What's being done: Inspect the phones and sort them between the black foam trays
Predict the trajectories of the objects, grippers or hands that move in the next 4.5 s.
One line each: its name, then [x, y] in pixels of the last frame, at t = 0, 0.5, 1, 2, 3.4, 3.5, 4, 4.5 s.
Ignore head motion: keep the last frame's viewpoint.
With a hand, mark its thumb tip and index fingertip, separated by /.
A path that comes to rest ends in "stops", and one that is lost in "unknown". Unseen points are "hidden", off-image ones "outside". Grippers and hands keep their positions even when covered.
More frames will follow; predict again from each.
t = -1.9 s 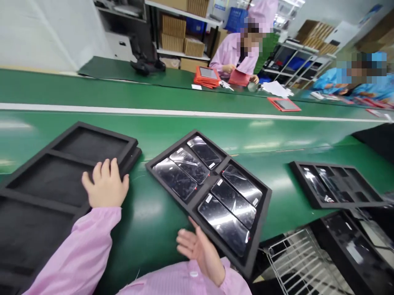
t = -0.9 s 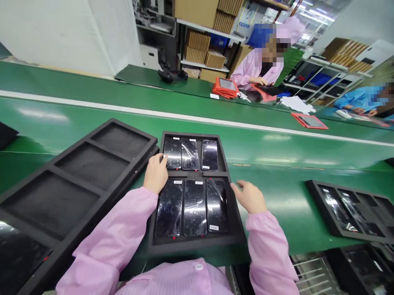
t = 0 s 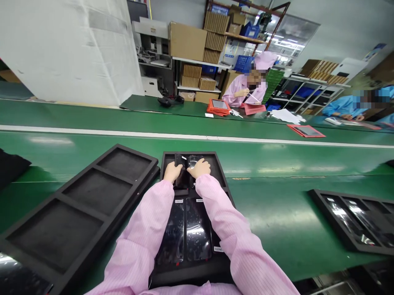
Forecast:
stack of black phones: [187, 166] [185, 162] [186, 165] [177, 164] [173, 161] [182, 165] stops
left hand: [183, 163]/[181, 166] [180, 165]/[179, 154] [193, 182]/[188, 151] [183, 170]/[174, 143] [181, 165]/[172, 143] [186, 174]/[179, 147] [192, 177]/[175, 144] [192, 180]/[177, 146]
right hand: [188, 170]/[203, 159] [182, 168]/[199, 145] [181, 185]/[189, 153] [206, 197]/[200, 194] [188, 176]/[193, 148] [185, 181]/[186, 152] [192, 190]/[193, 172] [187, 214]/[195, 198]

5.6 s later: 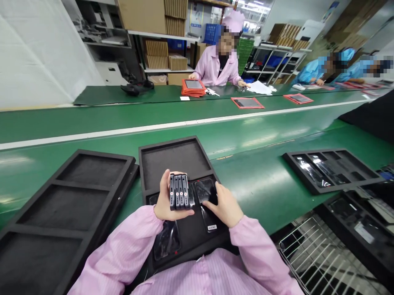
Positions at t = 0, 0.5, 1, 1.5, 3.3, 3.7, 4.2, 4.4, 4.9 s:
stack of black phones: [179, 192] [176, 193] [195, 220] [187, 201] [199, 209] [198, 207] [201, 203] stops
black phone with white label: [208, 205] [217, 200] [207, 218] [195, 193] hidden hidden hidden hidden hidden
black phone with white label: [166, 234] [166, 234] [166, 234] [166, 234] [166, 234] [166, 234] [163, 219] [162, 218] [156, 208]
left hand: [193, 214]/[169, 170] [188, 214]/[166, 172] [200, 242]/[194, 207] [195, 224]/[180, 177] unknown
right hand: [198, 204]/[207, 178] [215, 186]/[210, 183] [199, 188]/[191, 215] [198, 221]/[195, 188] [196, 244]/[196, 190] [195, 225]/[187, 206] [197, 222]/[192, 201] stops

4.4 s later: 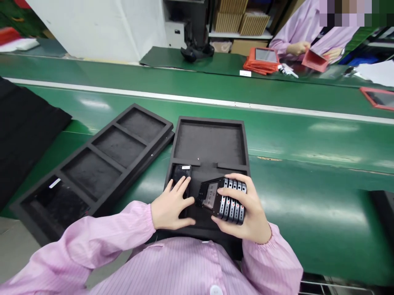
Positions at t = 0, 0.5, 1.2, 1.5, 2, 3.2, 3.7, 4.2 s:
stack of black phones: [227, 200] [226, 200] [218, 199] [210, 209] [204, 203] [202, 202] [199, 198] [204, 199]
black phone with white label: [180, 190] [178, 176] [205, 196] [200, 206] [198, 209] [192, 208] [190, 186] [191, 198]
left hand: [189, 218]/[191, 204] [171, 186]/[162, 165] [202, 237]/[200, 192] unknown
right hand: [214, 213]/[218, 191] [215, 215]/[219, 194] [207, 217]/[232, 179] [199, 234]/[223, 183] [194, 222]/[192, 194] [192, 222]/[218, 174] [190, 216]/[205, 174] [192, 217]/[210, 175]

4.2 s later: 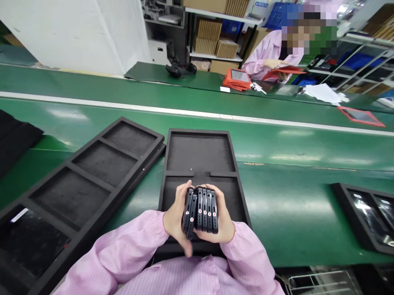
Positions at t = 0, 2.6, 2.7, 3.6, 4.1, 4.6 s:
stack of black phones: [203, 211] [198, 220] [198, 219] [188, 218] [196, 202] [187, 221]
left hand: [198, 253]/[191, 184] [200, 258]/[199, 190] [198, 260]/[198, 188] [198, 236]/[176, 205] [187, 218]/[200, 177] unknown
right hand: [193, 231]/[207, 186] [189, 232]/[204, 197] [187, 236]/[206, 196] [191, 246]/[185, 199] [184, 219]/[206, 198] [198, 238]/[178, 188]

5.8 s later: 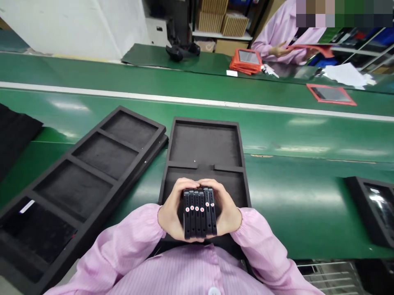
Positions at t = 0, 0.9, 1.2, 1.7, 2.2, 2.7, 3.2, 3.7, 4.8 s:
left hand: [205, 244]/[197, 188] [202, 240]/[199, 186] [204, 235]/[198, 186] [206, 238]/[199, 188] [209, 241]/[203, 183] [206, 238]/[201, 186] [202, 242]/[200, 188] [203, 235]/[196, 191] [201, 212]/[197, 192]
right hand: [198, 241]/[203, 186] [197, 235]/[206, 183] [197, 238]/[205, 184] [197, 239]/[205, 185] [200, 229]/[209, 184] [200, 229]/[207, 185] [198, 242]/[207, 185] [197, 255]/[206, 186] [195, 244]/[206, 186]

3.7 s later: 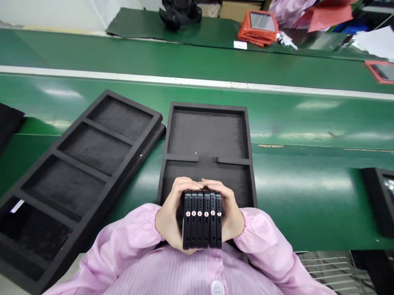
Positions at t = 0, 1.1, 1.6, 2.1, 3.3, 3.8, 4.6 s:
left hand: [206, 243]/[198, 193] [204, 217]/[199, 194] [199, 210]/[198, 193] unknown
right hand: [199, 264]/[210, 188] [197, 251]/[210, 189] [198, 249]/[211, 189] [197, 245]/[212, 191] [203, 262]/[211, 189] [217, 276]/[227, 205] [222, 237]/[221, 228]

